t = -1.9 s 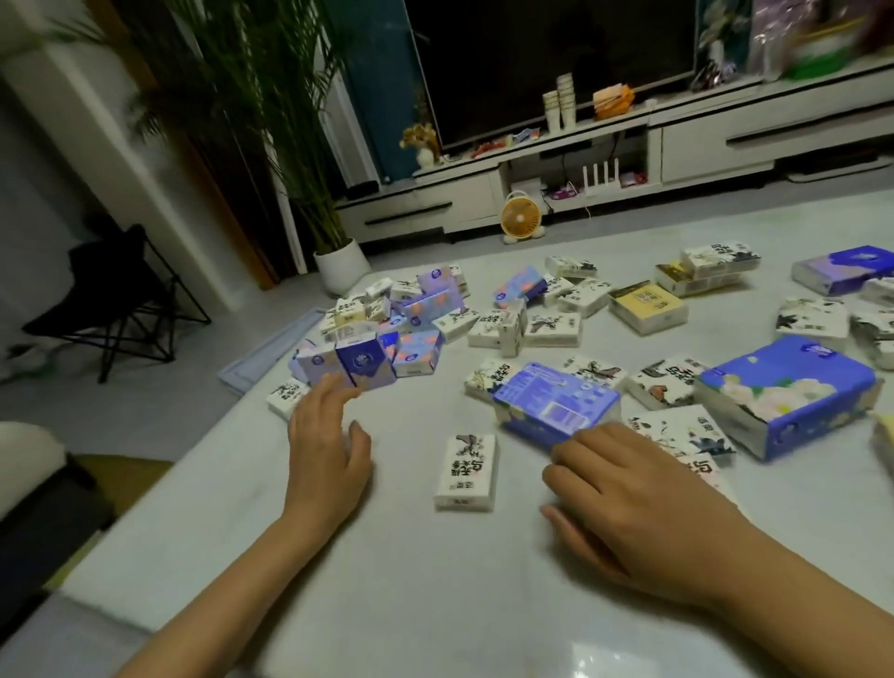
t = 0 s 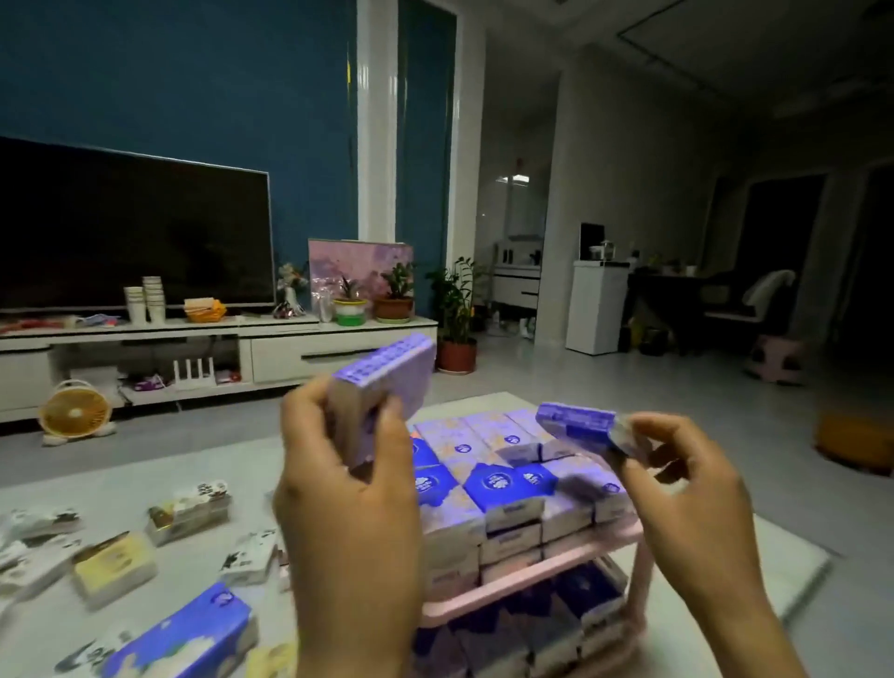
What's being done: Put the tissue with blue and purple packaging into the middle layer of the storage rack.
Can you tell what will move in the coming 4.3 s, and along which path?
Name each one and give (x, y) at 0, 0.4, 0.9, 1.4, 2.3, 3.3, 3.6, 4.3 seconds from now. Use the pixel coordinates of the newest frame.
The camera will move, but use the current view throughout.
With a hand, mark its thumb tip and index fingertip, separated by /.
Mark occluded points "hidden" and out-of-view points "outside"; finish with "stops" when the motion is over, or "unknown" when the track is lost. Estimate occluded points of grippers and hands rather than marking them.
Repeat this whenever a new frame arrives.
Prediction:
purple floral tissue pack: (587, 428) (563, 486) (551, 479) stops
blue and purple tissue pack: (380, 391) (496, 394) (612, 443) (609, 457) (594, 465) hidden hidden hidden
left hand: (404, 385)/(377, 394) (514, 411)/(518, 392) (614, 465)/(631, 437) (599, 510)/(582, 519) (442, 475)/(432, 439) (436, 461)/(390, 431) (427, 437)/(391, 418) outside
right hand: (605, 452)/(615, 432) (604, 518)/(584, 471) (683, 462)/(620, 411) (627, 424)/(630, 437) (619, 441)/(613, 442) (491, 442)/(498, 414) (497, 428)/(506, 404) outside

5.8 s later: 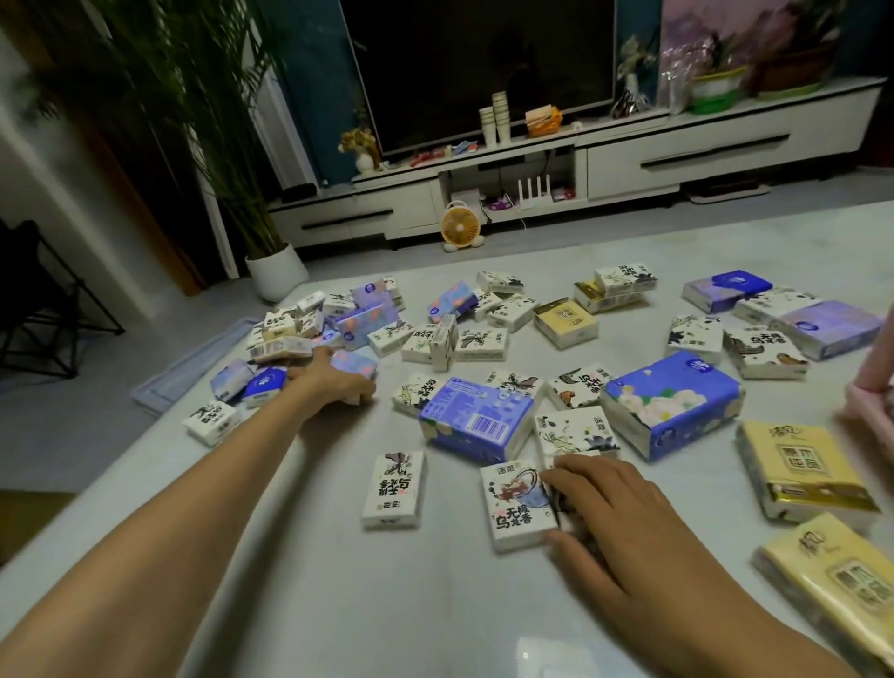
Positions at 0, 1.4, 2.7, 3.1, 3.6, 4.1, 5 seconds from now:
light blue floral tissue pack: (352, 368) outside outside stops
blue and purple tissue pack: (726, 289) (726, 289) (726, 289) (726, 289) (703, 291) (686, 252) (527, 345)
left hand: (381, 389)/(330, 352) outside outside/(856, 125) (566, 292)/(555, 298) (515, 341)/(522, 329) (503, 312)/(511, 311) (549, 350)/(523, 309)
right hand: (549, 536)/(538, 483) outside outside (697, 204)/(665, 208) (690, 283)/(716, 247) (643, 263)/(695, 229) (774, 347)/(781, 349)

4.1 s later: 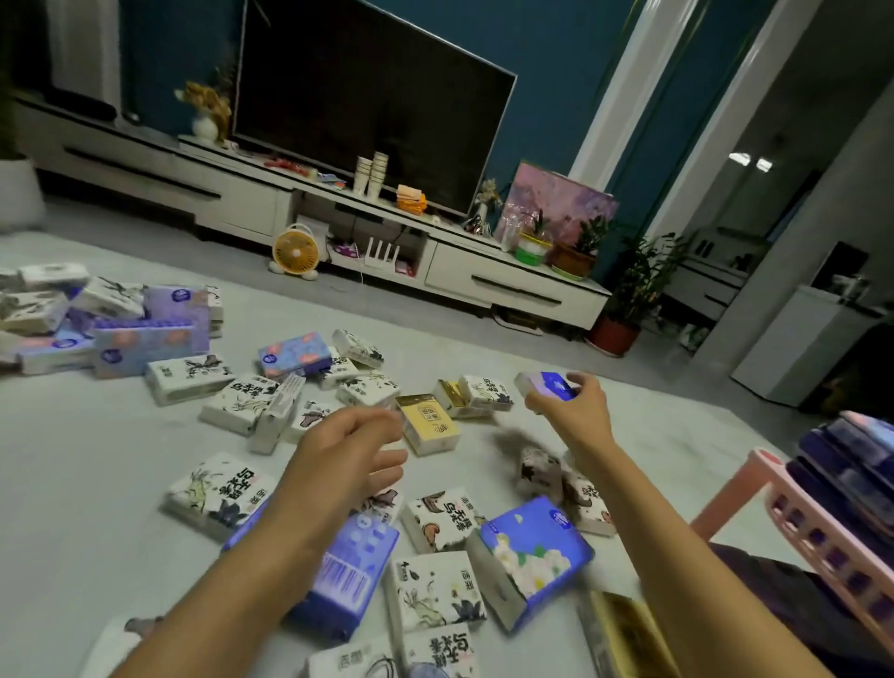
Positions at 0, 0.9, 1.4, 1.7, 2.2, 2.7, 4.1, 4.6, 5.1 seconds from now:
blue and purple tissue pack: (546, 387) (410, 454) (383, 391) (792, 362) outside outside stops
purple floral tissue pack: hidden hidden (595, 419) outside outside outside stops
left hand: (403, 413)/(411, 413) (454, 484)/(422, 413) (509, 493)/(427, 365) unknown
right hand: (521, 389)/(560, 372) (596, 498)/(602, 502) (579, 482)/(589, 384) outside outside outside outside outside/(286, 670) outside

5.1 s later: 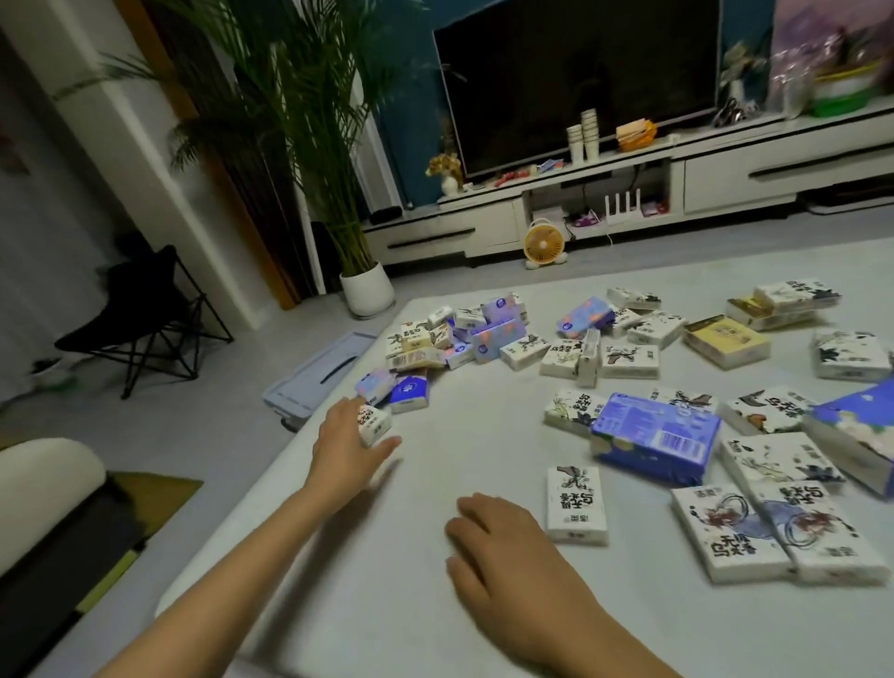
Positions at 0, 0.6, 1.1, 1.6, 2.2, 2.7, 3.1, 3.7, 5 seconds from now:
light blue floral tissue pack: (374, 386) (429, 397) (505, 412) outside hidden hidden hidden hidden hidden
blue and purple tissue pack: (409, 393) (424, 391) (534, 439) outside hidden hidden hidden hidden hidden
left hand: (400, 435)/(364, 396) (442, 391)/(398, 369) (560, 441)/(540, 413) unknown
right hand: (449, 551)/(447, 536) (467, 504)/(456, 512) (537, 510)/(587, 408) outside unknown

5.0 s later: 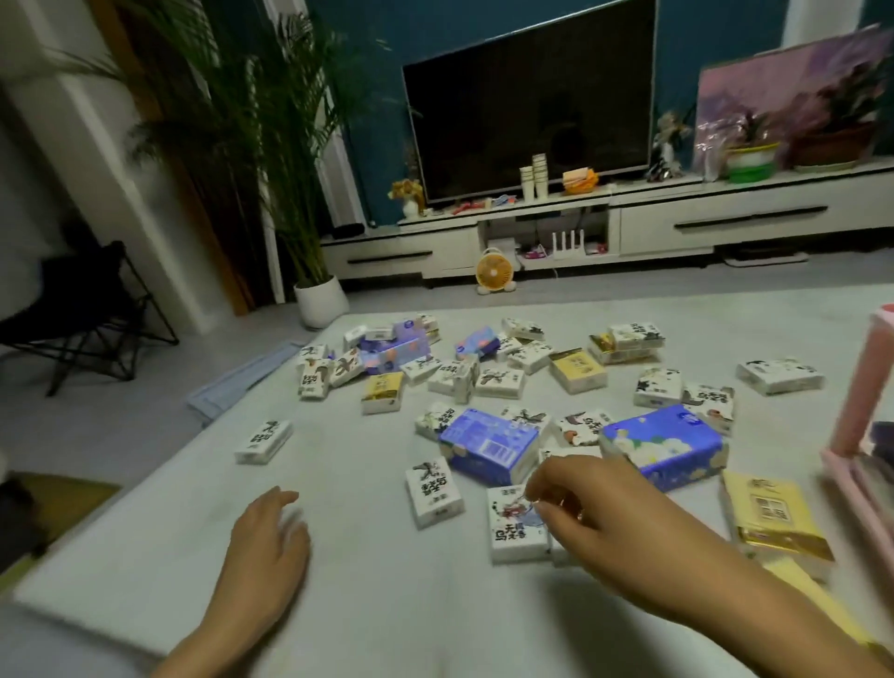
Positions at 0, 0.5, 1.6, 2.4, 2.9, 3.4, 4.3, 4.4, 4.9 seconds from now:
light blue floral tissue pack: (401, 352) (401, 352) (376, 404) (339, 415) outside outside hidden hidden outside
light blue floral tissue pack: (478, 343) (478, 343) hidden (488, 329) hidden outside outside stops
left hand: (298, 533)/(296, 505) (316, 402)/(313, 387) (365, 405)/(330, 356) (320, 408)/(312, 382) outside outside unknown
right hand: (525, 480)/(513, 489) (403, 540)/(382, 517) (374, 361)/(379, 360) (495, 328)/(474, 282) unknown

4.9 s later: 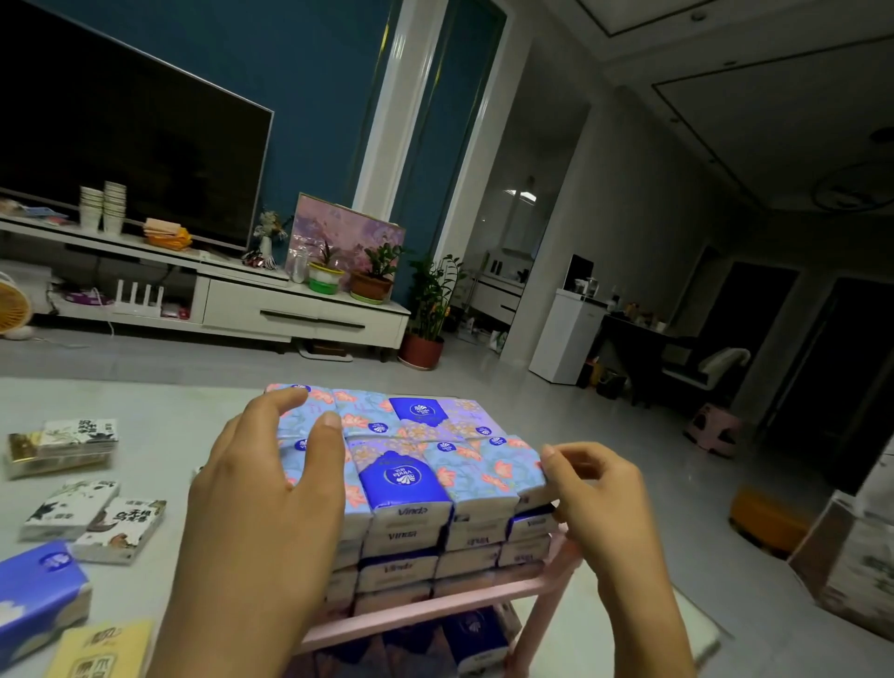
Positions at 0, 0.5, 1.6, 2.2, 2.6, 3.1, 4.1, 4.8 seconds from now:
light blue floral tissue pack: (520, 468) (518, 470) (496, 473) (496, 473) (495, 463) (508, 475) hidden hidden
left hand: (327, 405)/(318, 369) (321, 404)/(311, 377) (313, 401)/(325, 390) (295, 400)/(316, 390) (295, 407)/(310, 380) (234, 375)/(283, 386) outside outside
right hand: (540, 445)/(536, 458) (540, 450)/(535, 460) (380, 430)/(359, 429) (518, 407)/(499, 410) (518, 436)/(492, 446) (560, 387)/(537, 380) outside outside

